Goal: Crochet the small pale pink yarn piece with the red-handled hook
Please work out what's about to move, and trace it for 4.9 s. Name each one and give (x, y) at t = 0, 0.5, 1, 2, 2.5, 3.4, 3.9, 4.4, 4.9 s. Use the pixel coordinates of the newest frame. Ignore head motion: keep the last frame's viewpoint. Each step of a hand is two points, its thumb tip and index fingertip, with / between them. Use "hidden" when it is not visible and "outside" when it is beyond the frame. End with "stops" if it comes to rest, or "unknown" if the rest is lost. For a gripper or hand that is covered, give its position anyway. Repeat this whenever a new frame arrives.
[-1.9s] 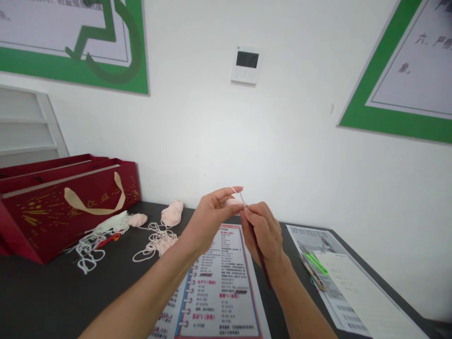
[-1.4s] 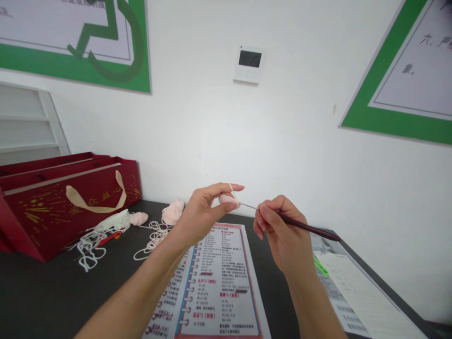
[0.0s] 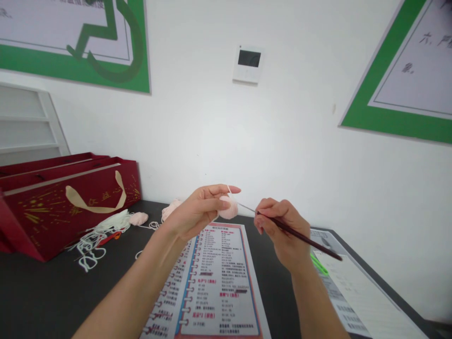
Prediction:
red-handled crochet hook: (290, 231) (278, 212) (291, 230) (259, 243) (293, 226) (280, 237) (289, 229) (284, 216) (293, 226)
small pale pink crochet piece: (229, 208) (229, 205) (229, 201) (236, 201) (228, 199) (239, 206) (229, 208) (229, 206) (229, 202)
left hand: (233, 204)/(239, 191) (239, 207)/(242, 193) (241, 202)/(245, 190) (247, 202)/(246, 186) (240, 200)/(243, 186) (247, 202)/(249, 187) (233, 205)/(240, 192) (240, 209)/(243, 196) (241, 203)/(244, 193)
right hand: (258, 218)/(264, 220) (262, 205)/(270, 213) (259, 211)/(262, 219) (246, 216)/(242, 221) (261, 211)/(265, 220) (252, 214)/(255, 215) (257, 218)/(263, 219) (264, 209)/(272, 217) (260, 208)/(266, 217)

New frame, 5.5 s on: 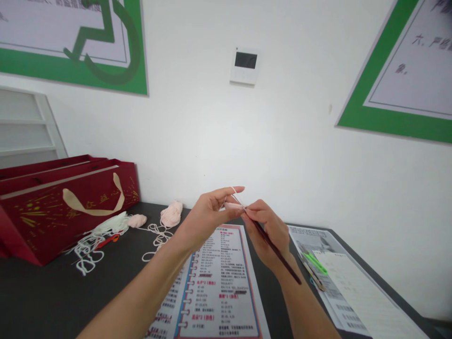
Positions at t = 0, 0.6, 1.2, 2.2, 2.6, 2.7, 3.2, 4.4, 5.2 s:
red-handled crochet hook: (268, 241) (287, 238) (278, 213) (286, 228) (284, 216) (284, 215) (290, 227) (288, 225) (278, 216)
small pale pink crochet piece: (233, 205) (225, 199) (233, 208) (227, 209) (228, 210) (228, 205) (227, 203) (225, 200) (231, 208)
left hand: (244, 209)/(246, 189) (237, 200)/(238, 184) (241, 210)/(245, 189) (230, 204)/(237, 191) (235, 210)/(240, 199) (238, 207)/(241, 194) (239, 203)/(242, 191) (237, 202)/(239, 187) (240, 211)/(244, 192)
right hand: (245, 218)/(244, 221) (254, 213)/(258, 221) (255, 208)/(262, 215) (257, 217)/(263, 219) (266, 211)/(274, 216) (264, 208)/(272, 215) (257, 210)/(260, 218) stops

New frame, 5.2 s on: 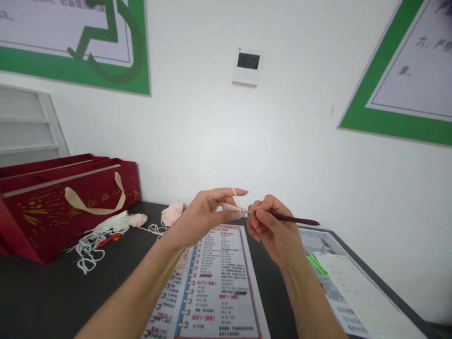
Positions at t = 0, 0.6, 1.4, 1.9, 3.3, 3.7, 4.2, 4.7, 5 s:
red-handled crochet hook: (281, 218) (285, 233) (295, 225) (296, 226) (277, 247) (284, 213) (283, 234) (293, 227) (287, 214)
small pale pink crochet piece: (234, 209) (237, 209) (230, 215) (232, 205) (227, 197) (236, 207) (238, 207) (229, 212) (234, 207)
left hand: (243, 212)/(247, 193) (243, 207)/(247, 191) (236, 213)/(243, 202) (245, 206)/(246, 192) (241, 199)/(239, 182) (247, 209)/(248, 191) (244, 204)/(246, 188) (234, 209)/(242, 196) (243, 209)/(245, 195)
right hand: (256, 211)/(264, 218) (255, 216)/(260, 218) (267, 220)/(276, 224) (264, 211)/(271, 219) (250, 219)/(250, 225) (259, 207)/(266, 215) (252, 214)/(256, 216) (263, 220)/(270, 222) (269, 210)/(277, 217)

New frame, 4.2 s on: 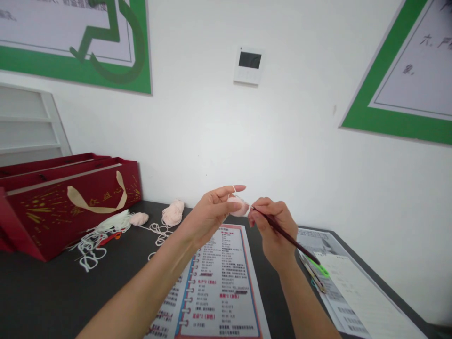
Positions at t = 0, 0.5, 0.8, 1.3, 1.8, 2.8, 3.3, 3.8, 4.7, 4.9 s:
red-handled crochet hook: (282, 234) (293, 226) (287, 214) (295, 228) (273, 238) (279, 218) (283, 227) (294, 226) (287, 241) (281, 242)
small pale pink crochet piece: (238, 206) (229, 211) (234, 207) (231, 202) (235, 206) (235, 207) (235, 206) (229, 214) (233, 204) (238, 207)
left hand: (244, 203)/(246, 187) (234, 208)/(242, 195) (243, 208)/(245, 195) (242, 203)/(243, 191) (248, 208)/(248, 191) (246, 208)/(247, 189) (240, 202)/(244, 187) (234, 211)/(243, 200) (243, 204)/(249, 195) (249, 209)/(254, 197)
right hand: (252, 214)/(256, 215) (263, 219)/(270, 221) (269, 209)/(277, 216) (263, 210)/(268, 217) (249, 215)/(249, 219) (257, 207)/(263, 215) (255, 213)/(260, 214) (265, 220)/(273, 222) (256, 214)/(259, 222) (252, 215)/(254, 221)

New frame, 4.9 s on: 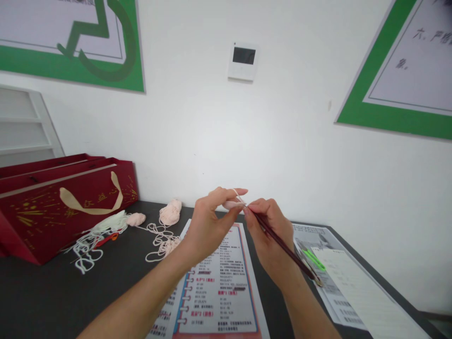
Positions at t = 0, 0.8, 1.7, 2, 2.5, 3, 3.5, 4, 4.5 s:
red-handled crochet hook: (276, 238) (297, 234) (283, 226) (288, 223) (287, 217) (281, 235) (255, 236) (292, 221) (255, 239)
small pale pink crochet piece: (233, 204) (226, 199) (226, 205) (223, 211) (226, 200) (230, 203) (233, 199) (227, 199) (233, 201)
left hand: (244, 206)/(248, 194) (238, 200)/(239, 185) (231, 200)/(236, 187) (228, 207)/(237, 196) (238, 202)/(238, 189) (238, 205)/(244, 194) (243, 200)/(242, 185) (239, 201)/(240, 186) (243, 201)/(244, 187)
right hand: (247, 213)/(249, 218) (259, 214)/(265, 222) (253, 214)/(258, 216) (259, 217)/(265, 219) (258, 206)/(265, 212) (249, 210)/(252, 218) (241, 212)/(236, 218) (259, 206)/(266, 215) (241, 215)/(240, 219)

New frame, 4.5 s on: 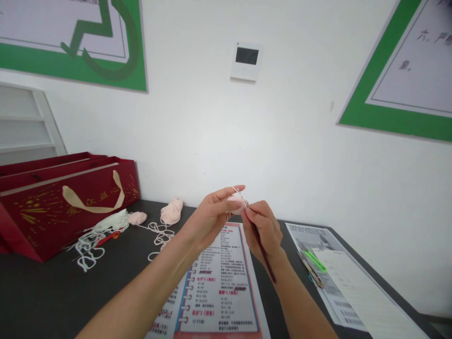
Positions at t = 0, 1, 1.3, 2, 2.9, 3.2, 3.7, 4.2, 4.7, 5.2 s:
red-handled crochet hook: (258, 239) (284, 215) (289, 220) (264, 235) (286, 211) (252, 242) (286, 231) (294, 244) (283, 214) (289, 228)
small pale pink crochet piece: (236, 202) (227, 205) (227, 201) (233, 204) (233, 204) (238, 203) (228, 209) (221, 213) (227, 202) (227, 202)
left hand: (246, 202)/(247, 187) (237, 208)/(241, 195) (240, 203)/(241, 191) (246, 206)/(247, 188) (245, 206)/(247, 187) (247, 202)/(248, 185) (232, 204)/(240, 193) (225, 208)/(236, 200) (239, 205)/(242, 191) (239, 203)/(242, 192)
right hand: (244, 216)/(243, 219) (263, 208)/(270, 214) (259, 207)/(265, 214) (245, 214)/(244, 220) (260, 205)/(267, 213) (241, 217)/(240, 222) (255, 218)/(260, 220) (255, 227)/(260, 232) (259, 206)/(265, 212) (257, 211)/(261, 217)

